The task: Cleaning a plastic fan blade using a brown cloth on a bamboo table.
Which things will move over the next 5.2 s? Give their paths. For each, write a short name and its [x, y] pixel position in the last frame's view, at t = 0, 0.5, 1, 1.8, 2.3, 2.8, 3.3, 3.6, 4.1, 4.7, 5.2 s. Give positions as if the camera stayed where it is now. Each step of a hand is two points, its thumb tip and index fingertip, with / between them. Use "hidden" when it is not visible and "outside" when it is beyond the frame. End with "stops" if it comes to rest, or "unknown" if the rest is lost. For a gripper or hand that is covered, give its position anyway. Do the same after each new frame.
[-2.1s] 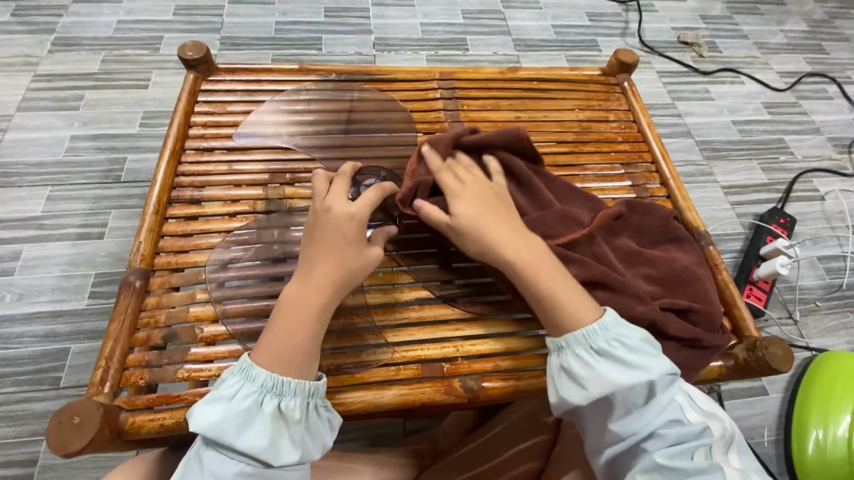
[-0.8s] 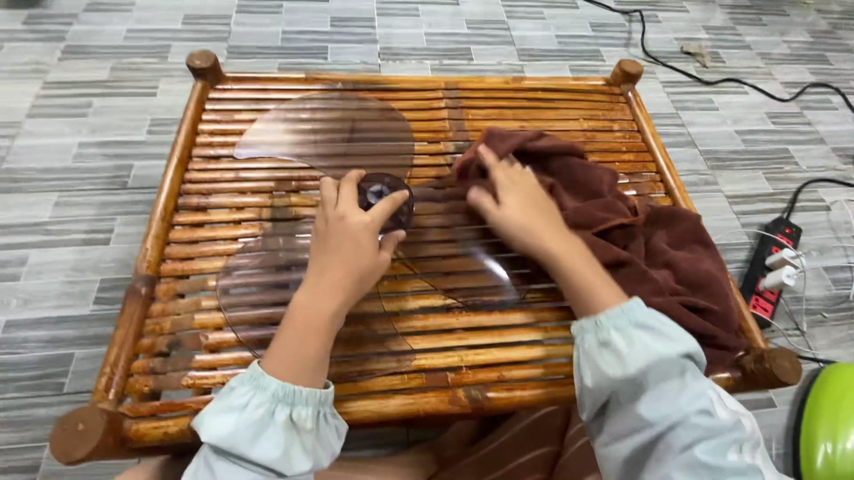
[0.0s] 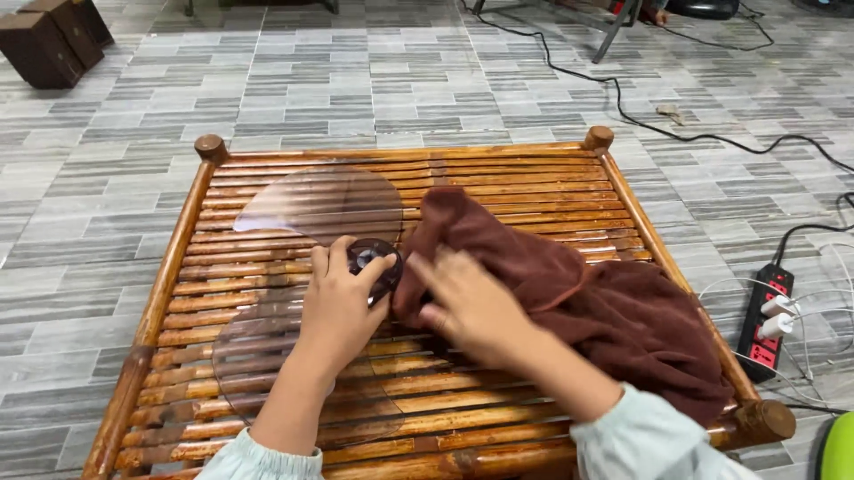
transparent plastic fan blade: [372, 265] [372, 262] [363, 262] [363, 261] [374, 263] [382, 266] [384, 271] [380, 268] [381, 266] [384, 269] [392, 278]
brown cloth: [567, 293] [560, 295] [549, 305] [552, 305] [559, 322] [566, 330] [577, 331] [575, 322] [622, 288] [608, 276] [584, 283]
left hand: [386, 299]/[389, 262] [386, 298]/[388, 260] [381, 299]/[384, 264] [379, 300]/[385, 266] [384, 296]/[393, 273] [380, 297]/[399, 268] [393, 306]/[394, 241] [393, 303]/[391, 237] [392, 301]/[396, 244] [406, 301]/[400, 239] [410, 317]/[412, 261]
right hand: [422, 307]/[416, 253] [427, 333]/[416, 278] [402, 335]/[398, 279] [434, 350]/[411, 311] [450, 392]/[422, 352] [470, 417]/[444, 373] [451, 408]/[432, 371] [520, 401]/[506, 369] [502, 237]/[515, 199] [509, 201]/[499, 190] [518, 210]/[510, 201]

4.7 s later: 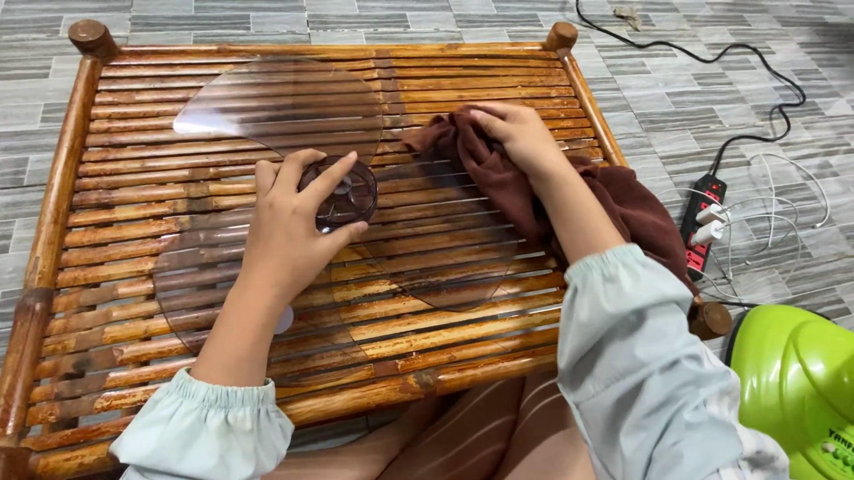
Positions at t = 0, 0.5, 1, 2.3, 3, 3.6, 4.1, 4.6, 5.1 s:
transparent plastic fan blade: [339, 193] [349, 203] [351, 198] [313, 158] [356, 197] [360, 209] [361, 211] [379, 209] [385, 152]
brown cloth: [574, 203] [550, 209] [590, 240] [531, 283] [560, 187] [555, 235] [547, 239] [558, 247] [548, 254]
left hand: [365, 230]/[356, 158] [370, 246]/[371, 183] [371, 239]/[365, 185] [352, 198]/[326, 148] [370, 240]/[370, 188] [371, 253]/[375, 197] [377, 255]/[377, 195] [388, 245]/[387, 202] [353, 216]/[352, 197]
right hand: [477, 120]/[466, 108] [486, 130]/[478, 121] [532, 176]/[512, 178] [461, 277]/[463, 253] [622, 90]/[627, 69] [443, 192]/[443, 179] [443, 202]/[437, 189] [471, 186]/[478, 178] [486, 192]/[488, 184]

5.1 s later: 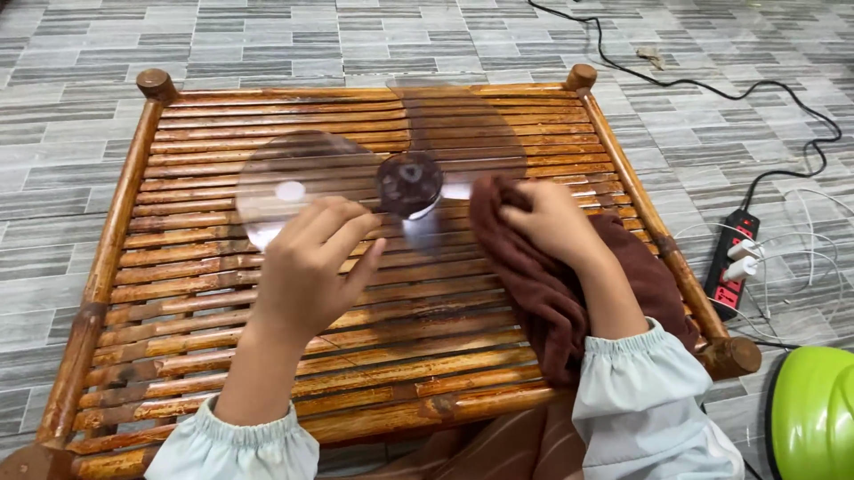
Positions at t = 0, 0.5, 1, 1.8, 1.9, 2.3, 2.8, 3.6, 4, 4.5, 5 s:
transparent plastic fan blade: [408, 184] [385, 218] [393, 235] [394, 240] [393, 239] [393, 239] [390, 249] [390, 251] [393, 248] stops
brown cloth: [567, 280] [555, 271] [551, 258] [538, 243] [538, 240] [532, 248] [525, 249] [508, 238] [487, 207] [481, 198] [505, 201]
left hand: [378, 242]/[378, 224] [398, 257]/[399, 205] [416, 271]/[402, 236] [410, 270]/[404, 235] [411, 270]/[402, 234] [412, 271]/[403, 236] [412, 273]/[402, 237] [408, 283]/[404, 243] [410, 286]/[405, 245] [412, 289]/[408, 246] [418, 286]/[410, 244]
right hand: [505, 219]/[507, 211] [527, 207]/[509, 176] [410, 215]/[390, 188] [436, 179]/[426, 134] [441, 186]/[431, 139] [447, 196]/[415, 164] [439, 205]/[414, 194] [384, 192]/[413, 207] [406, 164]/[420, 164] [412, 103]/[439, 112] [460, 86]/[476, 96]

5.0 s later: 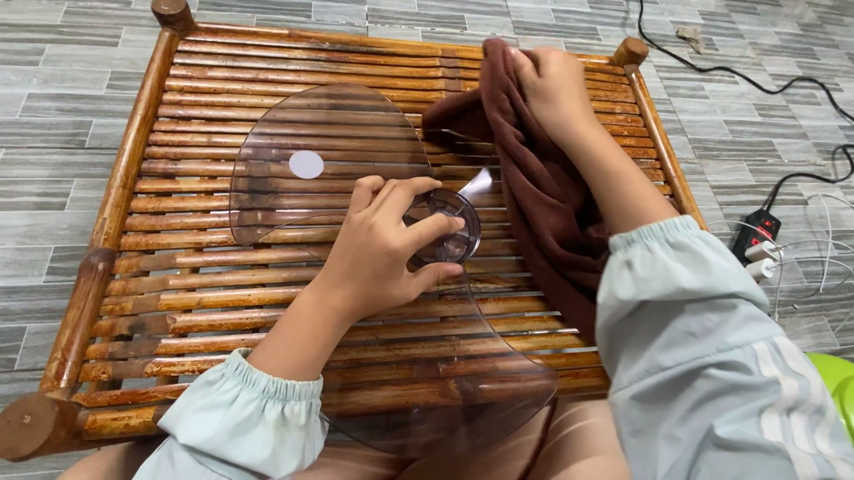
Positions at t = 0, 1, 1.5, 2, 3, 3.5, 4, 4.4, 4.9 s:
transparent plastic fan blade: [442, 227] [429, 209] [410, 189] [406, 189] [411, 191] [414, 187] [395, 182] [400, 199] [399, 208]
brown cloth: [540, 187] [580, 203] [582, 247] [559, 250] [555, 253] [546, 239] [585, 218] [614, 198] [569, 254]
left hand: [459, 270]/[458, 225] [452, 244]/[442, 199] [440, 211]/[412, 175] [442, 213]/[415, 176] [450, 219]/[424, 181] [456, 220]/[430, 186] [428, 205]/[402, 171] [431, 230]/[412, 189] [427, 235]/[412, 198]
right hand: [512, 55]/[526, 69] [569, 93]/[557, 84] [564, 153]/[536, 149] [461, 188]/[476, 172] [470, 185]/[476, 181] [478, 173]/[465, 170] [624, 155]/[637, 148] [641, 135]/[670, 111] [509, 223]/[495, 215]

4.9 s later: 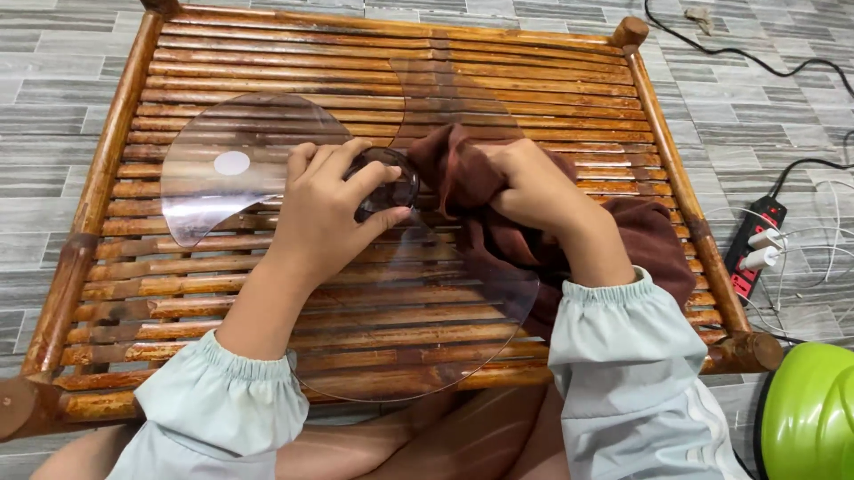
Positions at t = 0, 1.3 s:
brown cloth: [554, 233] [520, 207]
right hand: [494, 202]/[480, 193] [437, 136]/[426, 103]

